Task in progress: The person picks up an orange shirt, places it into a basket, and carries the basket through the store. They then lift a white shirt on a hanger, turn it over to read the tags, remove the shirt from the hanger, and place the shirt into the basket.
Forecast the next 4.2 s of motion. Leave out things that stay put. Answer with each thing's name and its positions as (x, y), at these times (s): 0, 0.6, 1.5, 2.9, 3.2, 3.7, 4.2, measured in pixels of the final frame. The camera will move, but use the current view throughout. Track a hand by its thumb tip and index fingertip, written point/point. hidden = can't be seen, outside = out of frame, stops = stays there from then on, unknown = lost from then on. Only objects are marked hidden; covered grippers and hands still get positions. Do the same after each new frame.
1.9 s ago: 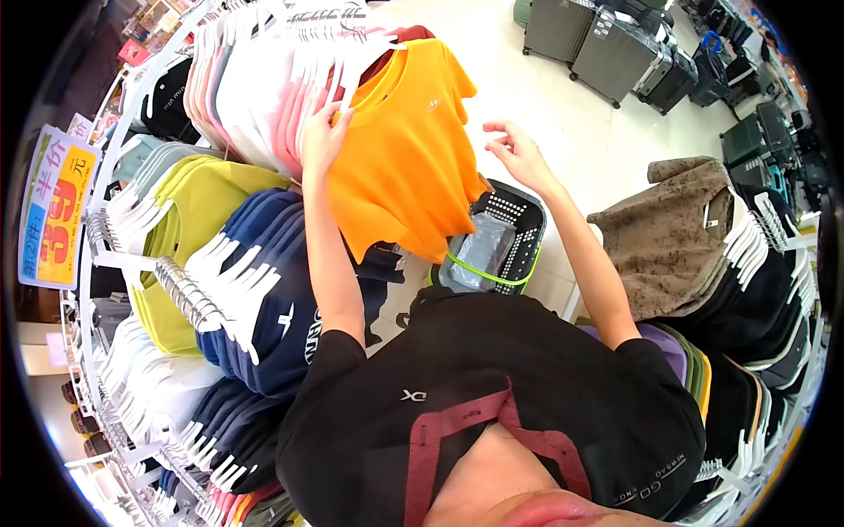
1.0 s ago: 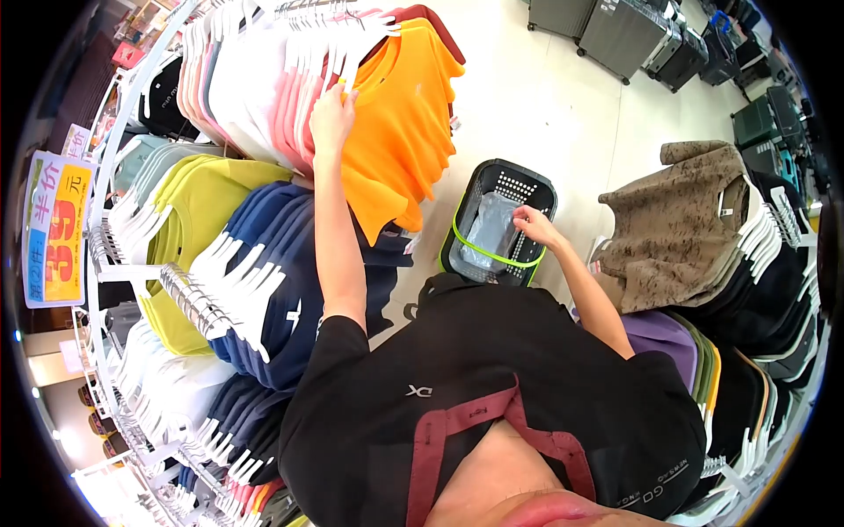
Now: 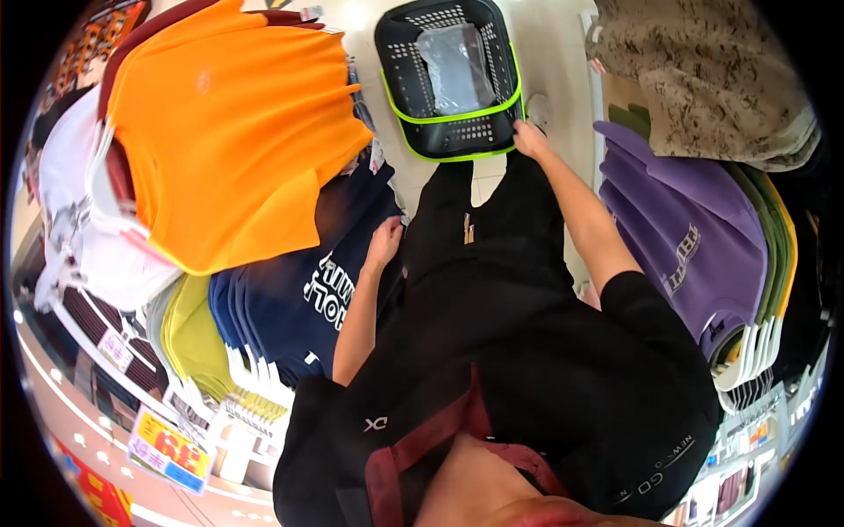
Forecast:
black shopping basket with green handles: (448, 76) (450, 73) (446, 85) (534, 40) outside outside outside
left hand: (402, 228)/(400, 221) (390, 245)/(392, 241) (407, 182)/(408, 177) outside outside outside unknown
right hand: (519, 136)/(518, 129) (470, 124)/(468, 114) (439, 118)/(453, 110) (540, 56)/(536, 64) (553, 27)/(542, 34) outside outside

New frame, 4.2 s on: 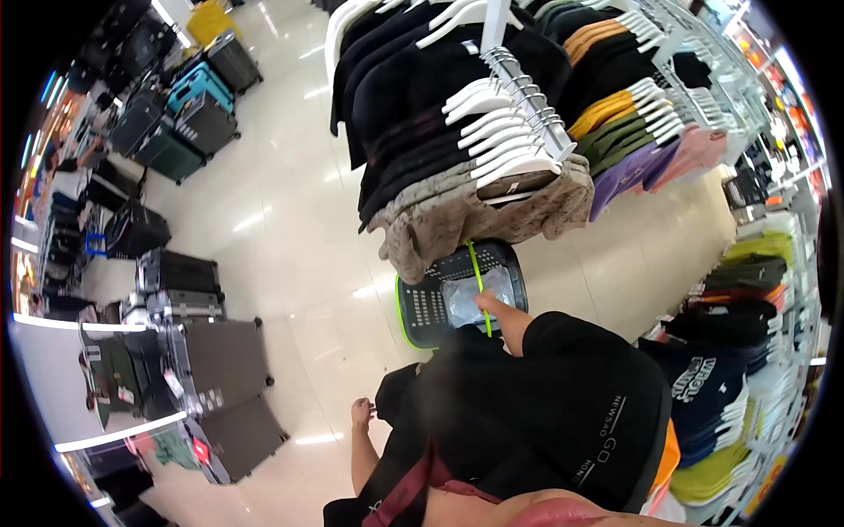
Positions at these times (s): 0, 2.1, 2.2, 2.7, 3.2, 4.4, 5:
black shopping basket with green handles: (462, 295) (335, 230) (329, 221) (304, 168) (315, 127) (340, 71) (364, 50)
left hand: (368, 400)/(371, 399) (208, 268)/(210, 271) (206, 243)/(209, 247) (199, 190)/(201, 194) (219, 118)/(222, 121) (333, 24)/(334, 27) (349, 18)/(347, 21)
right hand: (474, 299)/(476, 304) (324, 225)/(319, 228) (322, 215)/(316, 219) (293, 149)/(287, 152) (297, 119)/(295, 122) (323, 58)/(320, 62) (353, 34)/(351, 39)

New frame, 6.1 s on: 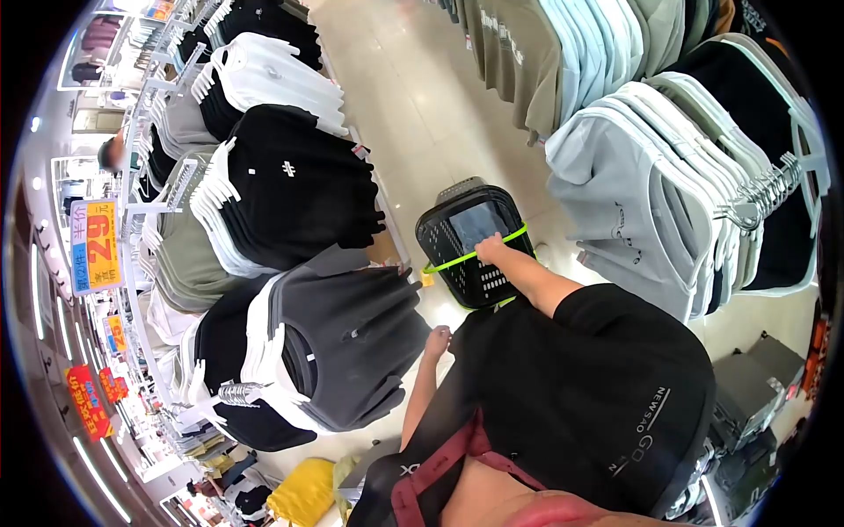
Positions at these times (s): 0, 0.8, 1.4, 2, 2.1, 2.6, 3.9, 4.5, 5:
black shopping basket with green handles: (475, 246) (493, 224) (485, 212) stops
pale gray-white T-shirt with lettering: (611, 217) (611, 217) (611, 217) (611, 217) (611, 217) (611, 217) (611, 217) (618, 227) (636, 258)
white clothes hanger: hidden hidden hidden hidden hidden (699, 181) (699, 181) (695, 180) (714, 207)
left hand: (447, 330)/(449, 329) (427, 330)/(430, 332) (414, 248)/(417, 246) (405, 285)/(408, 287) (410, 283)/(413, 283) (420, 268)/(423, 269) (455, 307)/(454, 305) (479, 326)/(478, 321) (476, 321)/(477, 319)
right hand: (483, 258)/(482, 253) (500, 262)/(503, 261) (492, 255)/(496, 253) (484, 260)/(487, 257) (487, 261)/(491, 259) (503, 264)/(507, 261) (690, 329)/(702, 324) (671, 325)/(675, 312) (690, 373)/(693, 360)

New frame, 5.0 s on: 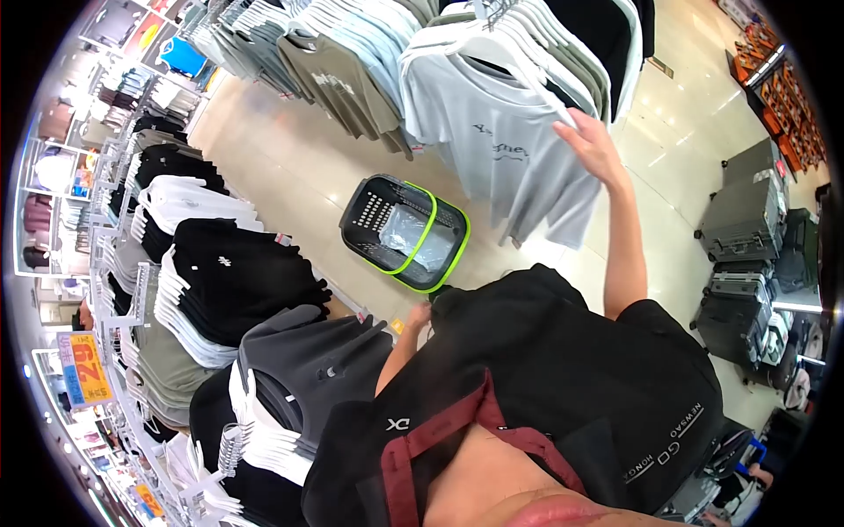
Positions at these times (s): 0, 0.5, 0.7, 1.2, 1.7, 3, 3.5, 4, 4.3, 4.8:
pale gray-white T-shirt with lettering: (501, 145) (476, 151) (462, 161) (461, 221) (448, 237) (451, 244) (450, 229) (464, 223) (469, 210) (477, 201)
white clothes hanger: (488, 45) (448, 61) (422, 84) (404, 168) (390, 220) (394, 216) (402, 174) (411, 156) (422, 130) (438, 107)
left hand: (431, 305)/(432, 305) (442, 221)/(443, 211) (408, 189)/(414, 173) (418, 185)/(416, 183) (417, 206)/(414, 200) (431, 215)/(440, 214) (407, 268)/(450, 290) (430, 209)/(459, 231) (451, 227)/(462, 228) (449, 227)/(453, 207)
right hand: (558, 123)/(559, 122) (551, 142)/(553, 135) (545, 160)/(547, 150) (533, 203)/(540, 194) (508, 226)/(513, 214) (515, 224)/(516, 214) (525, 201)/(526, 196) (529, 196)/(529, 191) (536, 186)/(536, 179) (543, 179)/(544, 175)

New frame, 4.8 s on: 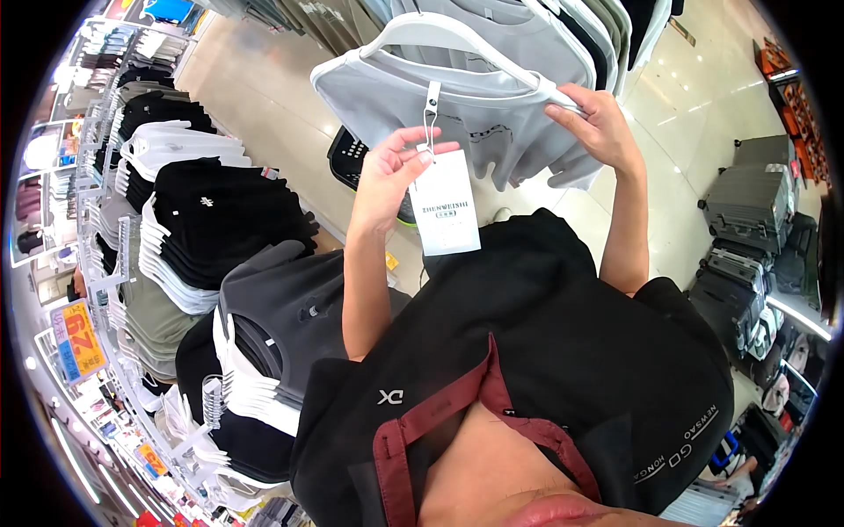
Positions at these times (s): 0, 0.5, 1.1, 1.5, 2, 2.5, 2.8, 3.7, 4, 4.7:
pale gray-white T-shirt with lettering: (472, 132) (478, 129) (482, 136) (489, 123) (488, 114) (490, 111) (501, 105) (493, 99) stops
white clothes hanger: (430, 25) (439, 30) (470, 36) (468, 19) (454, 0) outside outside outside outside outside
left hand: (432, 157)/(439, 134) (433, 136)/(437, 114) (429, 124)/(435, 103) (460, 164)/(441, 132) (453, 147)/(456, 129) (436, 136)/(442, 115) (436, 135)/(439, 114) (420, 129)/(428, 115) (426, 139)/(432, 121) (447, 155)/(441, 111)
right hand: (551, 110)/(553, 106) (552, 112)/(553, 107) (556, 108)/(556, 100) (562, 100)/(564, 95) (569, 96)/(569, 91) (576, 90)/(576, 85) (580, 89)/(582, 86) (595, 82)/(597, 82) (594, 82)/(599, 85) (600, 96)/(602, 93)

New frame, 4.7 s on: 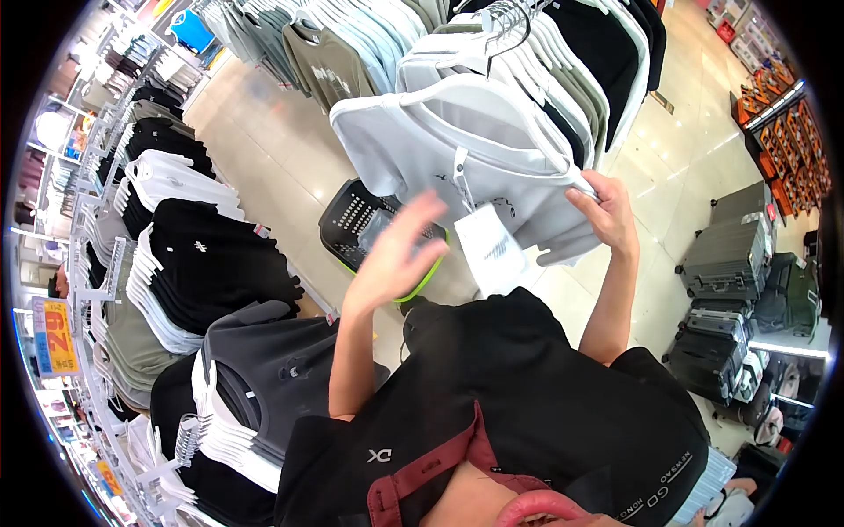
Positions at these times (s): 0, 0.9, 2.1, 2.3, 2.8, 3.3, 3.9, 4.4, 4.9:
pale gray-white T-shirt with lettering: (481, 191) (464, 217) (442, 201) (443, 210) (439, 209) (446, 232) (476, 256) (395, 201) (317, 209)
white clothes hanger: (480, 90) (448, 133) (507, 174) (526, 177) (525, 169) (524, 189) (512, 203) (478, 253) (545, 147)
left hand: (437, 242)/(435, 204) (362, 133)/(306, 105) (313, 151)/(329, 134) (326, 148)/(340, 138) (328, 159)/(348, 145) (363, 165)/(381, 163) (420, 173)/(433, 175) (302, 175)/(314, 157) (214, 199)/(216, 175)
right hand: (569, 191)/(572, 187) (552, 221)/(555, 212) (542, 184)/(524, 175) (559, 173)/(534, 167) (574, 165)/(542, 164) (557, 173)/(529, 177) (558, 159)/(493, 187) (482, 230)/(466, 250) (562, 124)/(551, 139)

